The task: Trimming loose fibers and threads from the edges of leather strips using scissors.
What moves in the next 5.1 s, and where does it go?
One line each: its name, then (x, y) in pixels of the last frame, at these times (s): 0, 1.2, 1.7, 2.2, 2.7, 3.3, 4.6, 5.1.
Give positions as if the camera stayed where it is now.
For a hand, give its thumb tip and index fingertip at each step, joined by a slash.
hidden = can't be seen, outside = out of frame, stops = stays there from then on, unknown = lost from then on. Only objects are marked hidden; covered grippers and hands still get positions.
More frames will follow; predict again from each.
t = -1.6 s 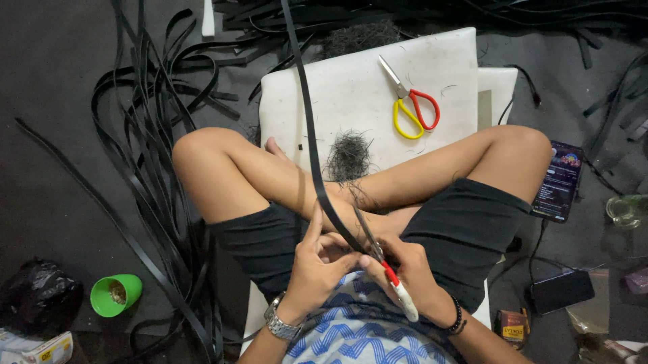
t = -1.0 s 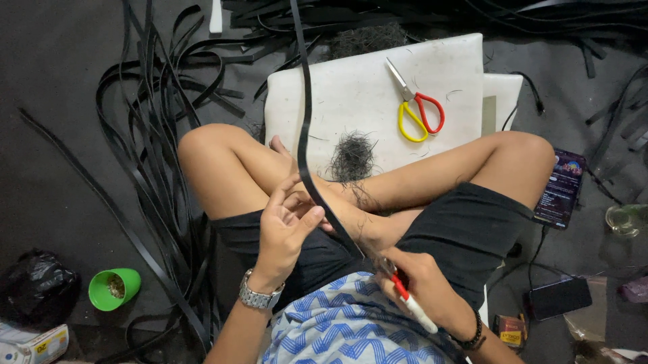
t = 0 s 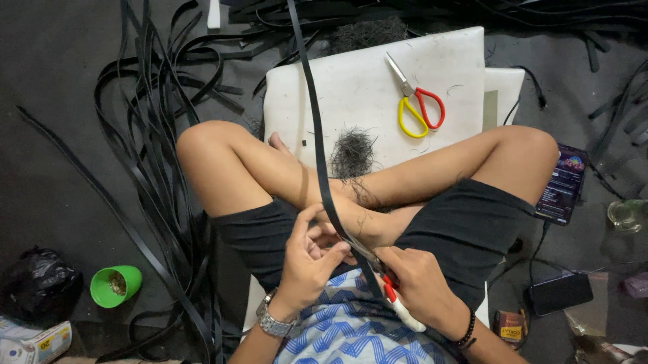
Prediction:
long black leather strip: (320, 157) (305, 179) (319, 177) (318, 179) (320, 183) (325, 185) (315, 193) (321, 193)
scissors with red and white handles: (386, 283) (412, 274) (391, 288) (390, 288) (387, 287) (396, 283) stops
left hand: (344, 248)/(327, 205) (320, 220)/(318, 204) (341, 239)/(336, 224) (341, 243)/(336, 228) (343, 247)/(338, 231) (346, 252)/(342, 235) (341, 240)/(338, 227) (346, 247)/(344, 234)
right hand: (370, 278)/(374, 260) (386, 266)/(388, 280) (378, 285)/(379, 277) (378, 280)/(379, 271) (375, 276)/(378, 271) (382, 277)/(380, 278) (377, 276)/(386, 279) (376, 274)/(386, 271)

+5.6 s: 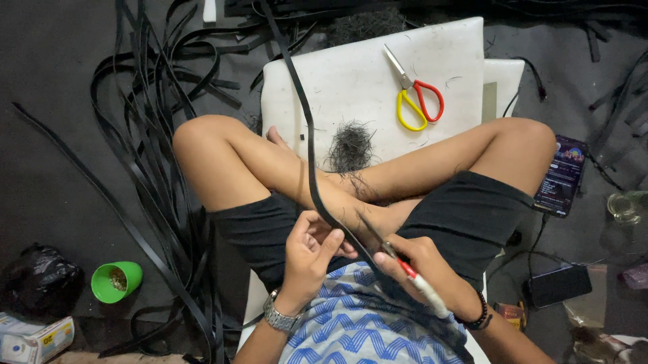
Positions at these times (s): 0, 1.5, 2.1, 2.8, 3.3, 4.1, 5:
long black leather strip: (314, 192) (323, 192) (318, 193) (317, 200) (321, 206) (324, 211) (319, 216)
scissors with red and white handles: (404, 268) (392, 278) (390, 275) (408, 278) (387, 277) (391, 272) (389, 286)
left hand: (340, 235)/(336, 221) (339, 231)/(341, 220) (343, 236)/(343, 231) (322, 219)/(323, 209) (337, 232)/(335, 226) (343, 243)/(343, 236) (336, 238)/(335, 226)
right hand: (378, 259)/(389, 266) (376, 268)/(384, 270) (374, 266)/(385, 267) (378, 271)/(383, 283) (369, 269)/(378, 263) (375, 264)/(382, 264) (372, 276)/(378, 265)

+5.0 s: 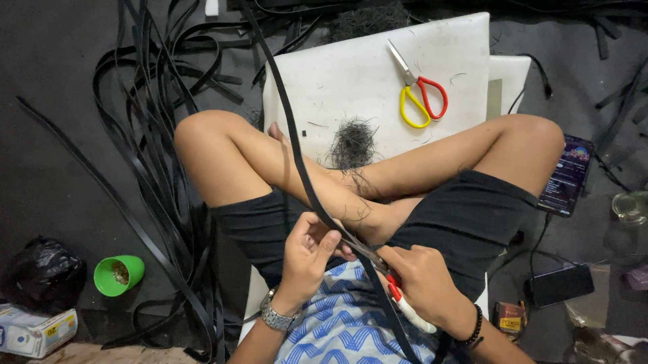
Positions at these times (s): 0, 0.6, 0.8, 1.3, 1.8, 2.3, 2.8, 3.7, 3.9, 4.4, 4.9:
long black leather strip: (321, 212) (319, 216) (329, 220) (331, 223) (332, 227) (333, 225) (334, 228) (344, 224) (344, 223) (338, 219) (330, 221)
scissors with red and white handles: (391, 283) (390, 281) (391, 278) (405, 274) (416, 283) (391, 280) (390, 283) (410, 287) (428, 291) (401, 280) (397, 280)
left hand: (337, 235)/(337, 223) (338, 239)/(337, 228) (345, 243)/(344, 233) (344, 244)/(343, 236) (323, 225)/(326, 215) (341, 238)/(343, 231) (340, 239)/(342, 236) (329, 215)/(331, 207) (319, 199)/(322, 190) (340, 226)/(336, 215) (338, 233)/(334, 224)
right hand: (373, 274)/(380, 262) (377, 272)/(384, 267) (374, 271)/(384, 263) (378, 267)/(383, 273) (390, 277)/(392, 281) (374, 271)/(385, 269) (376, 272)/(382, 269) (386, 286)/(391, 289) (403, 285)/(404, 290) (381, 272)/(388, 259) (384, 269)/(386, 261)

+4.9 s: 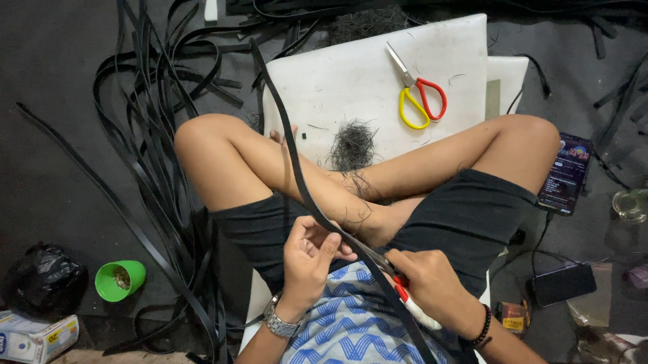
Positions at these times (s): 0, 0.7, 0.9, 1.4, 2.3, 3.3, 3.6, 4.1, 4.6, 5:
long black leather strip: (330, 226) (339, 231) (336, 232) (335, 232) (334, 233) (331, 234) (335, 233) (332, 235) (346, 242) (337, 240)
scissors with red and white handles: (397, 284) (395, 282) (395, 282) (408, 285) (393, 285) (412, 285) (391, 286) (389, 286) (399, 278) (414, 275)
left hand: (338, 238)/(334, 229) (353, 254)/(350, 241) (351, 253)/(346, 245) (324, 229)/(326, 217) (344, 247)/(339, 241) (312, 224)/(311, 218) (338, 242)/(335, 239) (337, 244)/(335, 240) (344, 250)/(342, 246) (315, 223)/(317, 216)
right hand: (384, 274)/(386, 266) (385, 274)/(388, 267) (378, 272)/(389, 272) (379, 275)/(384, 284) (376, 273)/(386, 271) (384, 275)/(394, 279) (375, 275)/(385, 271) (373, 275)/(383, 279) (377, 269)/(385, 275) (382, 273)/(388, 286)

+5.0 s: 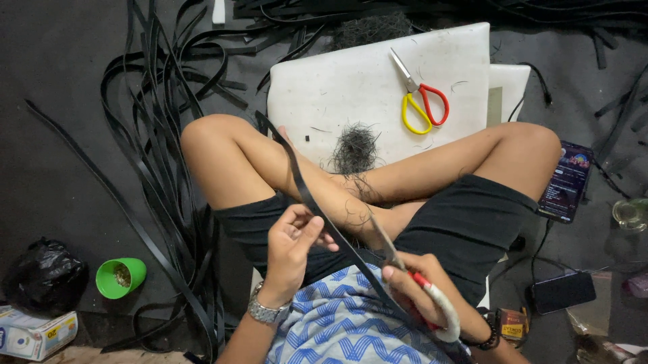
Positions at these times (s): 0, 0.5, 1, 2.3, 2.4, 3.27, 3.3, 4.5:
long black leather strip: (340, 241) (344, 241) (346, 245) (346, 239) (346, 242) (357, 251) (358, 251) (348, 242)
scissors with red and white handles: (416, 277) (393, 287) (391, 287) (391, 287) (390, 286) (406, 283) stops
left hand: (319, 223)/(321, 216) (340, 241)/(338, 237) (346, 250)/(344, 247) (340, 239)/(339, 231) (339, 240)/(339, 232) (347, 249)/(342, 244) (347, 249)/(345, 243) (313, 221)/(311, 215)
right hand: (385, 274)/(389, 288) (376, 277)/(385, 274) (376, 276)/(382, 270) (375, 274)/(385, 270) (375, 274)/(387, 274) (380, 271)/(387, 280) (378, 274)/(386, 281) (388, 278)/(400, 280)

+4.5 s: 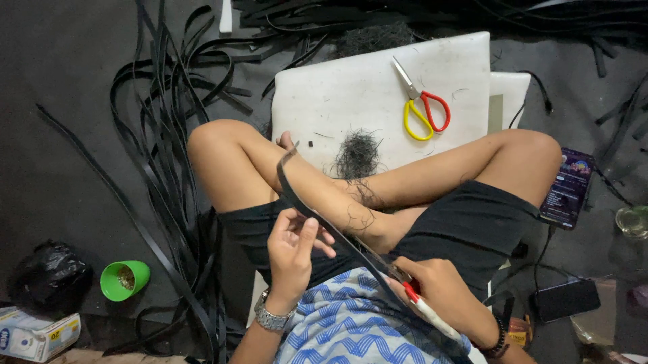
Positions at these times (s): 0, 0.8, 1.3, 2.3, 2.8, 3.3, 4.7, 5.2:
scissors with red and white handles: (409, 290) (391, 288) (392, 288) (391, 288) (402, 295) (391, 286) (388, 277) (403, 281)
left hand: (315, 224)/(313, 218) (331, 236)/(330, 231) (343, 245)/(344, 239) (348, 250)/(350, 246) (331, 229)/(335, 223) (335, 233)/(328, 221) (359, 256)/(355, 234) (359, 255)/(354, 234)
right hand: (389, 282)/(401, 285) (377, 275)/(385, 275) (379, 275)/(385, 273) (379, 276)/(387, 277) (376, 283)/(385, 288) (371, 276)/(381, 263) (377, 265)/(383, 254) (378, 270)/(380, 272)

